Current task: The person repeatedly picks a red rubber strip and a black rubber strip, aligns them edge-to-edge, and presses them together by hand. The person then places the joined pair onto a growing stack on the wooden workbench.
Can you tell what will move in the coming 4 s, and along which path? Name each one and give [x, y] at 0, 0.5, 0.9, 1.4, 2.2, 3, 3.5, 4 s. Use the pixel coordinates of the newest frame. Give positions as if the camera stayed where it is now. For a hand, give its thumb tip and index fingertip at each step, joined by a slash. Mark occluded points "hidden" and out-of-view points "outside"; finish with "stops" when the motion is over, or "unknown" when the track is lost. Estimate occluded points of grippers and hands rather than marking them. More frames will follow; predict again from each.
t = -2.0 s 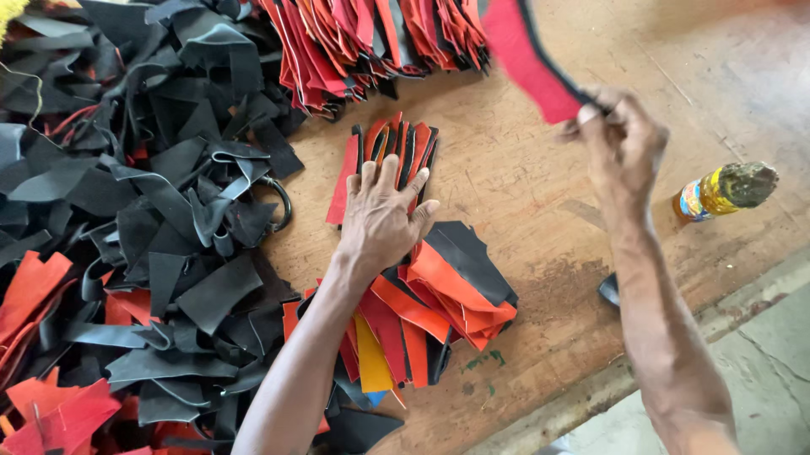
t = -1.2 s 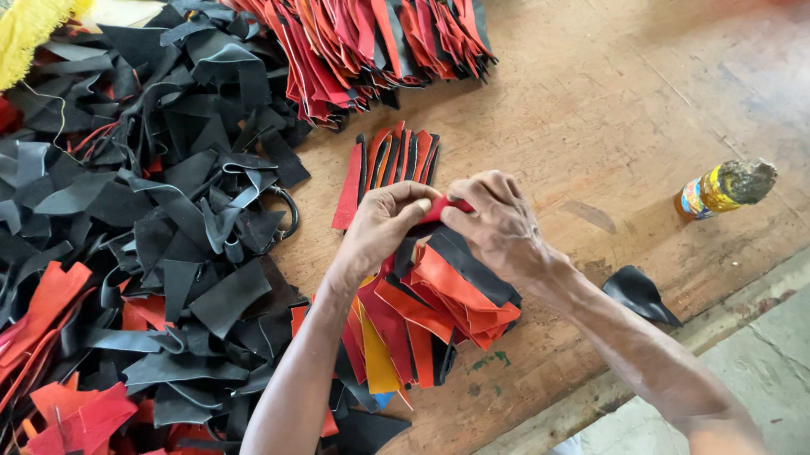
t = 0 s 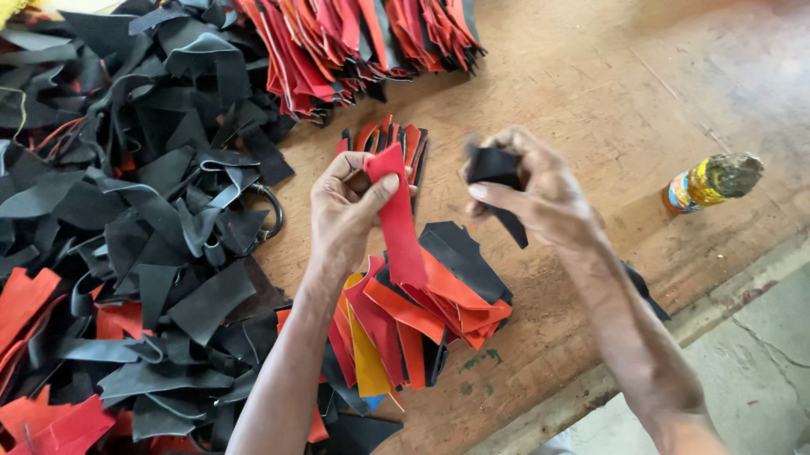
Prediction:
red rubber strip: [397, 217] [422, 231] [425, 241] [425, 245] [426, 250] [428, 247] [401, 255] [428, 250]
wide black rubber strip: [499, 187] [479, 222] [467, 243] [461, 244] [468, 251] [460, 249] [470, 250] [458, 248]
left hand: [392, 179]/[383, 164] [417, 184]/[423, 171] [419, 189]/[425, 177] [420, 192]/[427, 183] [430, 197]/[435, 187] [424, 201]/[428, 182] [425, 205]/[432, 186] [431, 207]/[430, 187]
right hand: [481, 190]/[490, 165] [466, 180]/[463, 168] [449, 191]/[456, 186] [448, 189]/[452, 185] [451, 194]/[455, 191] [451, 197]/[455, 194] [454, 199]/[456, 196] [448, 198]/[454, 195]

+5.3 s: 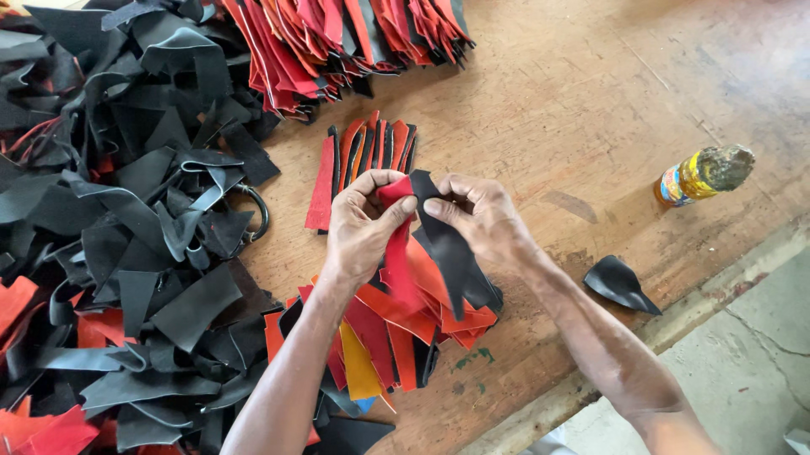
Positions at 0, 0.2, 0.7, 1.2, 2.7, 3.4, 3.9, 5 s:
red rubber strip: [399, 246] [395, 250] [417, 235] [417, 236] [413, 230] [399, 205] [400, 208] [392, 183]
wide black rubber strip: [445, 244] [454, 246] [452, 235] [451, 237] [443, 227] [432, 200] [431, 200] [425, 183]
right hand: [427, 209]/[432, 210] [432, 209]/[427, 207] [436, 193]/[438, 199] [436, 194]/[443, 202] [432, 204]/[440, 203] [433, 209]/[430, 196] [429, 210]/[427, 194] [419, 225]/[417, 202]

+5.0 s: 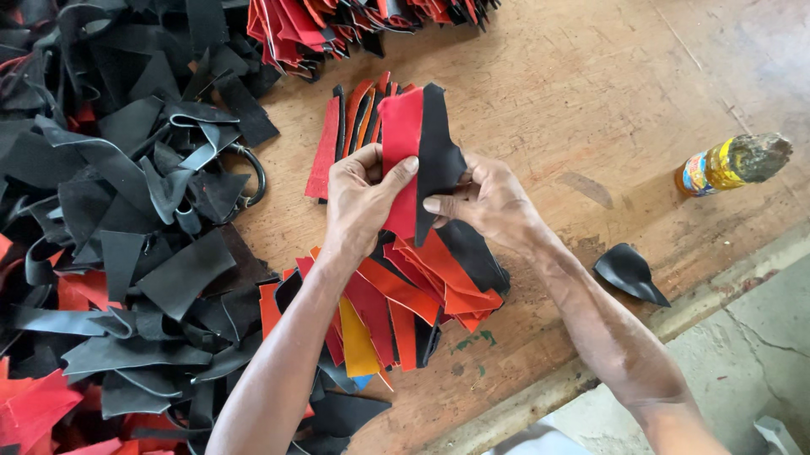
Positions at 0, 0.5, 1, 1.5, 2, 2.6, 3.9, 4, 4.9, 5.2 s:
red rubber strip: [401, 154] [403, 160] [402, 161] [402, 156] [402, 146] [414, 130] [416, 121] [415, 128] [424, 135] [430, 178]
wide black rubber strip: [437, 157] [441, 153] [441, 155] [441, 148] [440, 143] [451, 128] [455, 121] [453, 129] [460, 136] [471, 172]
left hand: [415, 163]/[415, 154] [417, 181]/[418, 158] [420, 183]/[417, 155] [424, 187]/[423, 160] [419, 182]/[419, 158] [423, 185]/[427, 164] [428, 193]/[421, 160] [429, 196]/[423, 164] [433, 187]/[427, 190] [447, 188]/[446, 181]
right hand: [427, 202]/[426, 177] [441, 186]/[437, 171] [439, 188]/[437, 173] [437, 184]/[444, 167] [439, 192]/[436, 175] [447, 182]/[441, 168] [443, 187]/[443, 166] [441, 192]/[441, 170] [442, 194]/[442, 172] [453, 195]/[455, 183]

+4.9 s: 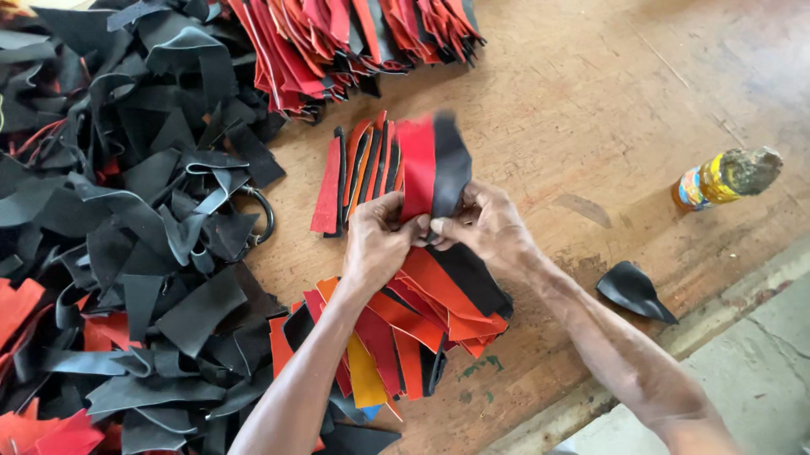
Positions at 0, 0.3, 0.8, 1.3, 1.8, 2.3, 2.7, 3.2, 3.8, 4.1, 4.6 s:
red rubber strip: [418, 167] [425, 206] [505, 271] [530, 257] [524, 264] [536, 283] [534, 283] [525, 259] [536, 283] [527, 263] [524, 261]
wide black rubber strip: [451, 166] [462, 199] [537, 257] [552, 244] [539, 241] [534, 226] [530, 214] [546, 239] [551, 246] [553, 249] [542, 235]
curved black rubber scrap: [633, 291] [633, 291] [591, 284] [581, 308] [545, 287] [521, 231] [518, 231] [549, 289] [508, 220] [565, 316] [543, 277]
left hand: [428, 213]/[423, 216] [441, 215]/[439, 208] [497, 254]/[496, 238] [518, 266]/[512, 231] [511, 273]/[510, 247] stops
right hand: [437, 220]/[436, 200] [446, 221]/[449, 209] [561, 291]/[551, 244] [591, 297]/[605, 284] [529, 245]/[549, 245] [524, 233]/[537, 232] [523, 220]/[534, 224] [529, 239]/[546, 246] [520, 214]/[532, 222] [565, 298]/[585, 309] [539, 257]/[554, 264]

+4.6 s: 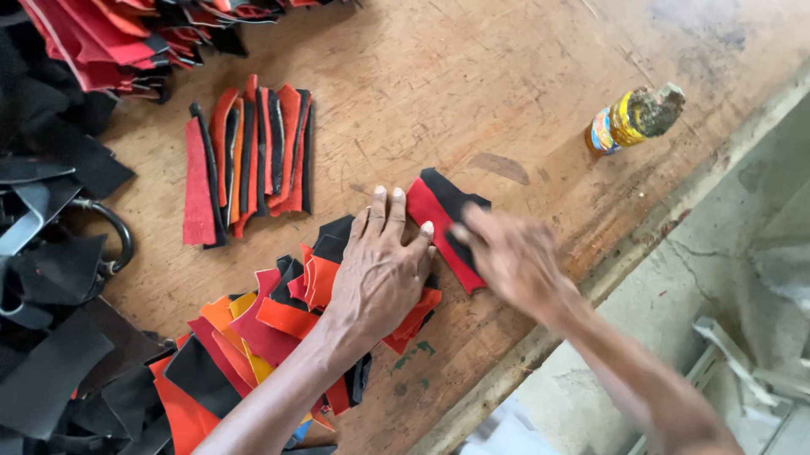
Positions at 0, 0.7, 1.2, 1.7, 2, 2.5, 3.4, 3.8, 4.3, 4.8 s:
red rubber strip: [440, 231] [439, 228] [380, 260] [370, 297] stops
wide black rubber strip: [456, 200] [452, 199] [402, 241] [397, 283] stops
curved black rubber scrap: [462, 245] [478, 143] stops
orange-red rubber strip: hidden hidden hidden hidden hidden [285, 106] outside [292, 99] [292, 252] [138, 150]
tapered black rubber strip: hidden hidden hidden hidden hidden [297, 117] outside [348, 132] [297, 270] [302, 236]
left hand: [430, 250]/[427, 224] [405, 219]/[407, 186] [307, 255]/[298, 200] [294, 212]/[246, 129] [283, 177]/[245, 130] [298, 201]/[272, 122] [289, 199]/[294, 147] [278, 169]/[301, 145] [286, 208]/[292, 153] [117, 135]/[91, 112]
right hand: [455, 226]/[471, 231] [442, 233]/[469, 160] [394, 266]/[389, 206] [364, 213]/[367, 165] [293, 166]/[291, 139] [302, 169]/[281, 127] [492, 16]/outside [345, 172]/[320, 128] [327, 217]/[297, 219] [325, 267]/[329, 241]

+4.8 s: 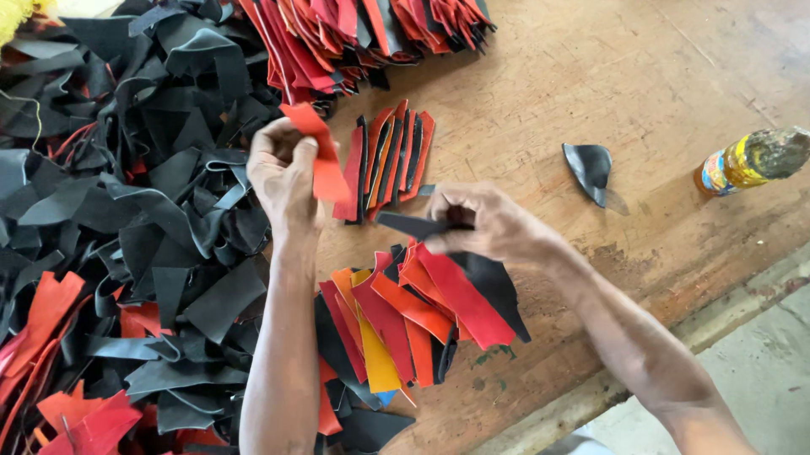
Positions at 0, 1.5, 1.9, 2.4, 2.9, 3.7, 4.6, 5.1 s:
orange-red rubber strip: [320, 152] [389, 150] [410, 197] [437, 210] [444, 222] [446, 224] [439, 220] [437, 223]
tapered black rubber strip: [418, 226] [447, 159] [465, 173] [470, 204] stops
left hand: [311, 141]/[301, 124] [397, 165]/[391, 140] [416, 168]/[404, 141] [434, 176]/[432, 156] [441, 178]/[446, 169] [443, 178]/[448, 170] [435, 179]/[437, 159] [433, 181]/[435, 162]
right hand: [430, 255]/[438, 234] [450, 193]/[446, 149] [463, 175]/[466, 156] [463, 177]/[461, 164] [462, 168]/[464, 167] [460, 170]/[462, 168] [459, 175]/[460, 167] [458, 178]/[458, 172]

